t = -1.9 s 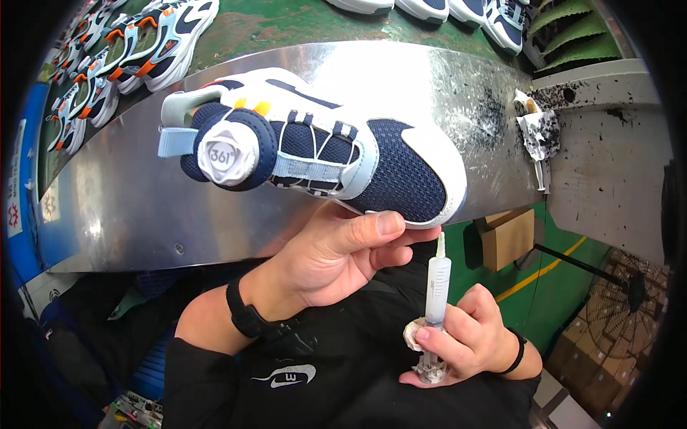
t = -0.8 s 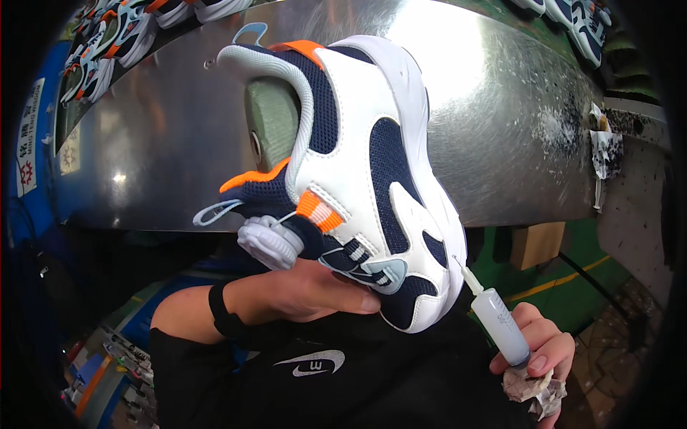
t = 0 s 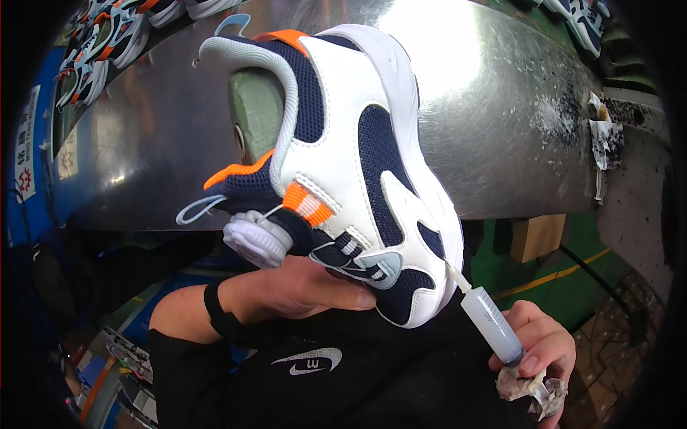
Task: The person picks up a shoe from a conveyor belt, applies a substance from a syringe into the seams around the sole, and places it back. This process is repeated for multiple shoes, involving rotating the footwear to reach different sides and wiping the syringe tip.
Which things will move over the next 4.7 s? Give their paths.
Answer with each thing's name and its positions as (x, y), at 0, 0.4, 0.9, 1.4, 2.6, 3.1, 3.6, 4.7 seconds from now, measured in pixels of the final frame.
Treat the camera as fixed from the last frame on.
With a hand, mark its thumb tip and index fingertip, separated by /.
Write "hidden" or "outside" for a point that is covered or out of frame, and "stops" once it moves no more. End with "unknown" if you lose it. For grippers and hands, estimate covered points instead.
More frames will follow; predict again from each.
glue syringe with rag-wrapped plunger: (497, 330) (568, 174) (562, 141) (546, 176) (590, 194) (619, 224) (607, 214) (542, 181)
white and navy sneaker: (338, 182) (313, 161) outside stops
white and navy sneaker: (213, 6) (213, 6) (213, 6) outside (415, 54) (417, 110) (412, 137) (366, 66)
left hand: (362, 309)/(397, 265) (279, 305)/(315, 218) outside outside outside (404, 115)/outside (403, 195)/(448, 17) (313, 15)/outside
right hand: outside/(525, 373) (511, 286)/(571, 177) (503, 225)/(559, 155) (497, 226)/(559, 156) (590, 339)/(597, 208) unknown

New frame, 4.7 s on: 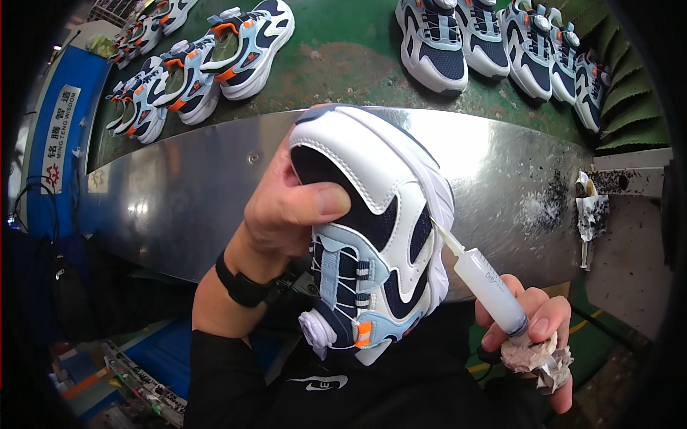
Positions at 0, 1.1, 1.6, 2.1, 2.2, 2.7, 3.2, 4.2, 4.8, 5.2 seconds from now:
glue syringe with rag-wrapped plunger: (495, 295) (464, 337) (436, 308) (425, 317) (426, 318) (438, 334) (487, 380) (506, 381) (485, 373) (496, 381)
white and navy sneaker: (370, 231) (350, 237) (309, 253) (318, 268) (330, 273) (361, 284) (390, 290) (454, 273) (457, 264) (450, 271)
left hand: (336, 202)/(367, 121) (280, 142)/(331, 127) (226, 232)/(234, 212) (238, 293)/(243, 277) (253, 321)/(261, 288) (334, 369)/(363, 313) (386, 359)/(421, 314) (475, 318)/(495, 296) (481, 316)/(500, 289) (468, 329)/(491, 299)
right hand: (570, 392)/(534, 336) (524, 422)/(495, 362) (482, 415)/(461, 337) (458, 427)/(442, 348) outside/(443, 351) outside/(461, 369) outside/(510, 411) outside/(487, 422) (445, 422)/(461, 399) outside/(473, 409)

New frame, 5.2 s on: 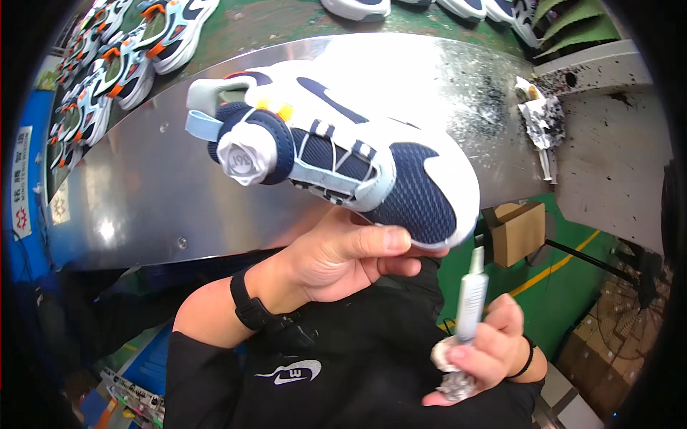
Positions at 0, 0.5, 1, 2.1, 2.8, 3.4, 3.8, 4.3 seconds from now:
glue syringe with rag-wrapped plunger: (469, 313) (478, 243) (442, 311) (480, 127) (489, 129) stops
white and navy sneaker: (338, 156) (304, 206) (302, 208) (274, 33) outside stops
left hand: (401, 239)/(428, 206) (329, 299)/(350, 253) (328, 307)/(354, 281) (245, 99)/(273, 85) outside/(477, 425) outside outside outside
right hand: (430, 390)/(446, 351) (483, 377)/(491, 258) (492, 423)/(471, 346) (448, 226)/(485, 135) (451, 225)/(490, 140) stops

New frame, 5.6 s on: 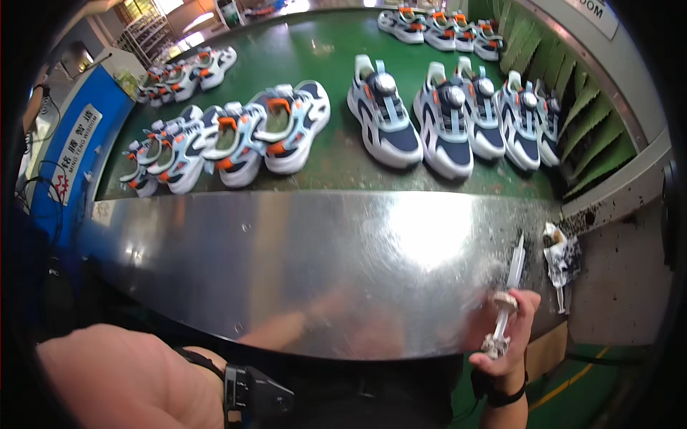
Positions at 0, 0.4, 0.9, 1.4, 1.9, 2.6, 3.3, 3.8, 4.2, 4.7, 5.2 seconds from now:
glue syringe with rag-wrapped plunger: (512, 281) (513, 279) (518, 302) (507, 322) (507, 326) (499, 333) (433, 356) (442, 348) (433, 338) (427, 339) (415, 364)
white and navy sneaker: (293, 127) (293, 127) (301, 123) (298, 217) (336, 243) (354, 308) (348, 336) (342, 313) (336, 295) (333, 289) (329, 283)
left hand: outside (196, 310)/(173, 253) (301, 141)/(272, 111) (266, 268)/(238, 196) (308, 181)/(312, 193) (330, 293)/(352, 226) (336, 346)/(359, 272) (319, 310)/(341, 236) (306, 271)/(331, 205) (299, 251)/(324, 196) (297, 229)/(332, 200)
right hand: (467, 359)/(513, 292) (460, 354)/(509, 294) (476, 375)/(515, 313) (477, 387)/(500, 332) (475, 403)/(507, 335) unknown

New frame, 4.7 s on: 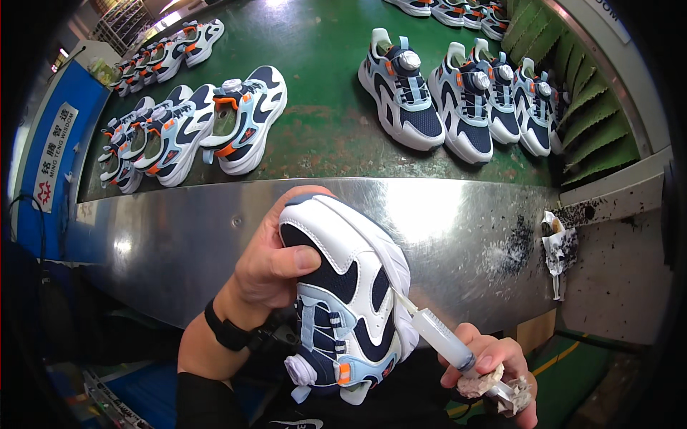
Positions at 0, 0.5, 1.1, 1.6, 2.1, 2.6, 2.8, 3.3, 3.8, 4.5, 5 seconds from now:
glue syringe with rag-wrapped plunger: (445, 341) (432, 362) (433, 380) (420, 358) (405, 352) (398, 379) (407, 402) (436, 427) outside (479, 413) (460, 405)
white and navy sneaker: (349, 295) (339, 286) (322, 284) (294, 305) (315, 328) (332, 332) (332, 330) (354, 333) (373, 326) (396, 304) (399, 297)
left hand: (312, 262)/(331, 192) (306, 236)/(339, 195) (287, 210)/(318, 198) (221, 277)/(231, 250) (251, 376)/(255, 342) (314, 408)/(340, 373) (324, 408)/(353, 372) (352, 407)/(380, 370) (400, 394)/(431, 373) (449, 363)/(467, 339) (450, 366)/(472, 340)
right hand: (532, 421)/(481, 364) outside/(461, 387) outside/(462, 401) outside/(447, 380) outside/(422, 378) outside/(413, 410) outside unknown

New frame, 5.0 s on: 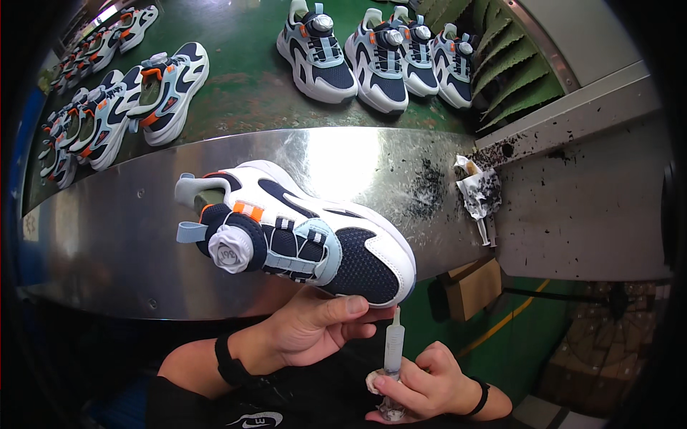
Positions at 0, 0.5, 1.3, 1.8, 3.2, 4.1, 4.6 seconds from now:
glue syringe with rag-wrapped plunger: (393, 354) (426, 271) (378, 365) (378, 372) (454, 230) (445, 267) (433, 257)
white and navy sneaker: (301, 238) (260, 283) (263, 282) (262, 283) (274, 45) stops
white and navy sneaker: (173, 94) (173, 94) (173, 94) (173, 94) (173, 94) (186, 191) (223, 198)
left hand: (360, 303)/(383, 276) (285, 365)/(303, 325) (300, 369)/(318, 350) (298, 372)/(316, 346) (138, 155)/(127, 121) (198, 275)/(160, 214) (187, 136)/(179, 143)
right hand: (370, 411)/(375, 379) (401, 358)/(429, 280) outside/(399, 389) outside/(397, 405) (456, 260)/(459, 258) (455, 298)/(441, 283) (430, 342)/(437, 258)

